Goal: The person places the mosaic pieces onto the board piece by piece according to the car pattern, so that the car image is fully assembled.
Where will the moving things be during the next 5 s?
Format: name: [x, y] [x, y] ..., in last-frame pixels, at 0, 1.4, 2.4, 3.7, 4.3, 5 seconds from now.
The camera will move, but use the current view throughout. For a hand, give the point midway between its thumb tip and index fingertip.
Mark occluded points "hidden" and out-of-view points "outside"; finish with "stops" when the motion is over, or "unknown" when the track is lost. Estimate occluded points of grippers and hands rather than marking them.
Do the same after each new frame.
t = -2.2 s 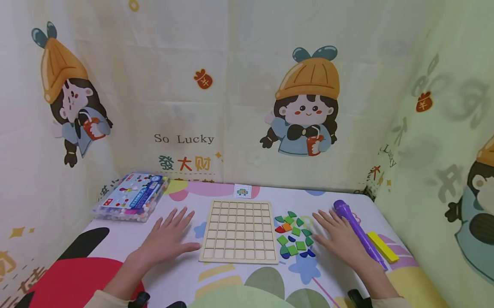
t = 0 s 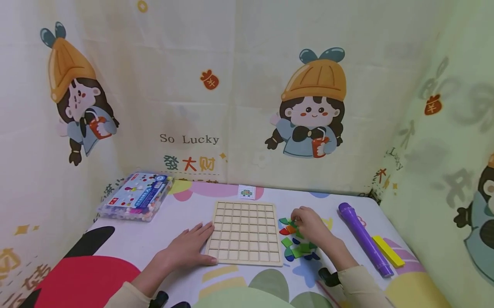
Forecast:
dark green quarter-circle tile: [294, 222] [236, 220] stops
light green square tile: [294, 222] [294, 222] hidden [294, 222] [291, 219] [264, 216]
right hand: [295, 225] [235, 218] [265, 218] [295, 225] [290, 219] [265, 216]

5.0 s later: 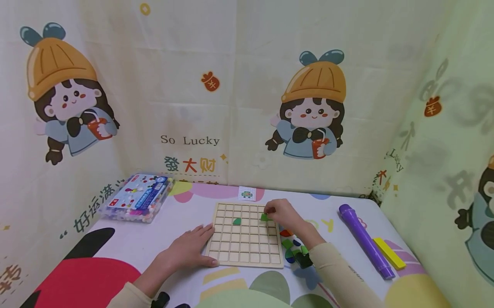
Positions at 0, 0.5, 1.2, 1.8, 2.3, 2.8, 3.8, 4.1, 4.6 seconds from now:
light green square tile: [265, 217] [249, 219] [244, 222] stops
dark green quarter-circle tile: [284, 222] [284, 222] [284, 222] [284, 222] [285, 222] [284, 222] [257, 218] [253, 222] [252, 219]
right hand: [265, 218] [250, 219] [247, 223] [273, 222] [283, 226] [285, 227] [257, 219] [253, 220] [249, 223]

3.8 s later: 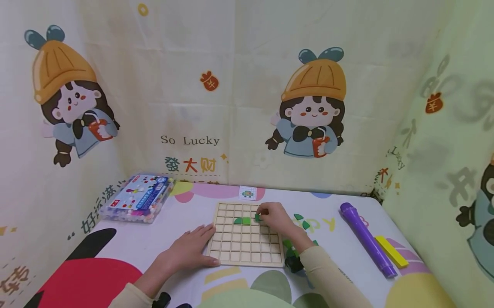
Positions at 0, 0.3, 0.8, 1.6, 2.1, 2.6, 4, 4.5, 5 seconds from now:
dark green quarter-circle tile: [298, 216] [298, 216] [298, 216] [298, 216] [298, 216] [298, 216] [242, 220] [229, 228] [228, 228]
right hand: [258, 218] [254, 219] [250, 222] [263, 222] [291, 217] [300, 220] [241, 221] [227, 227] [236, 232]

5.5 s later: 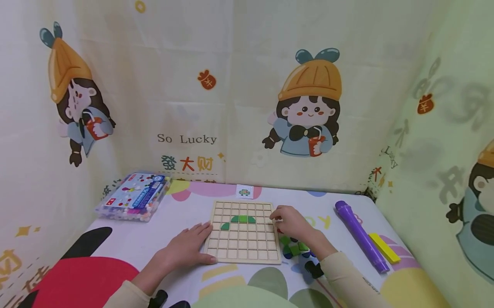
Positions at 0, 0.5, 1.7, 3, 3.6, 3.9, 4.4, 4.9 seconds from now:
light green square tile: [298, 232] [297, 232] [234, 224] stops
orange square tile: [289, 227] [289, 227] [289, 227] [290, 228] [257, 223] [243, 224] stops
right hand: [273, 224] [297, 232] [234, 224] [290, 230] [257, 223] [244, 223] [244, 228] [274, 226]

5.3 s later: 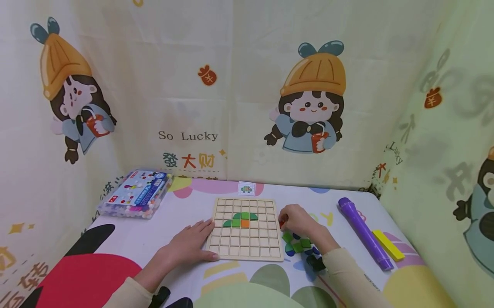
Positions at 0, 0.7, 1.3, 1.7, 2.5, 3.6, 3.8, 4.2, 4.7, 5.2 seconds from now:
red quarter-circle tile: [283, 226] [257, 220] [254, 224] stops
dark green quarter-circle tile: [304, 220] [304, 220] [304, 220] [303, 219] [302, 219] [261, 224] stops
dark green quarter-circle tile: [289, 247] [289, 247] [289, 247] [289, 247] [289, 247] [289, 247] [289, 247] [289, 247] [289, 246] [261, 235]
right hand: [280, 229] [257, 221] [259, 224] [292, 221] [304, 222] [261, 226] [268, 226] [288, 238] [288, 250] [258, 236]

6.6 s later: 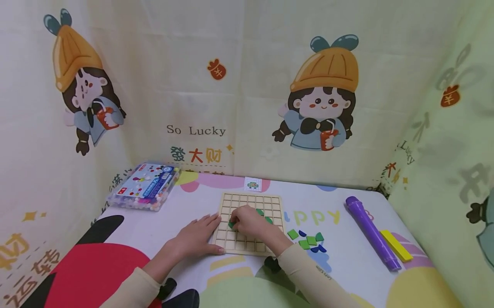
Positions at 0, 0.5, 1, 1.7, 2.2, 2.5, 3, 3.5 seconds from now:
light green square tile: [293, 234] [293, 234] [293, 234] [293, 234] [291, 236] [282, 226] [243, 222] [242, 226]
right hand: [230, 228] [230, 228] [245, 226] [297, 237] [294, 238] [283, 228] [244, 224] [254, 234]

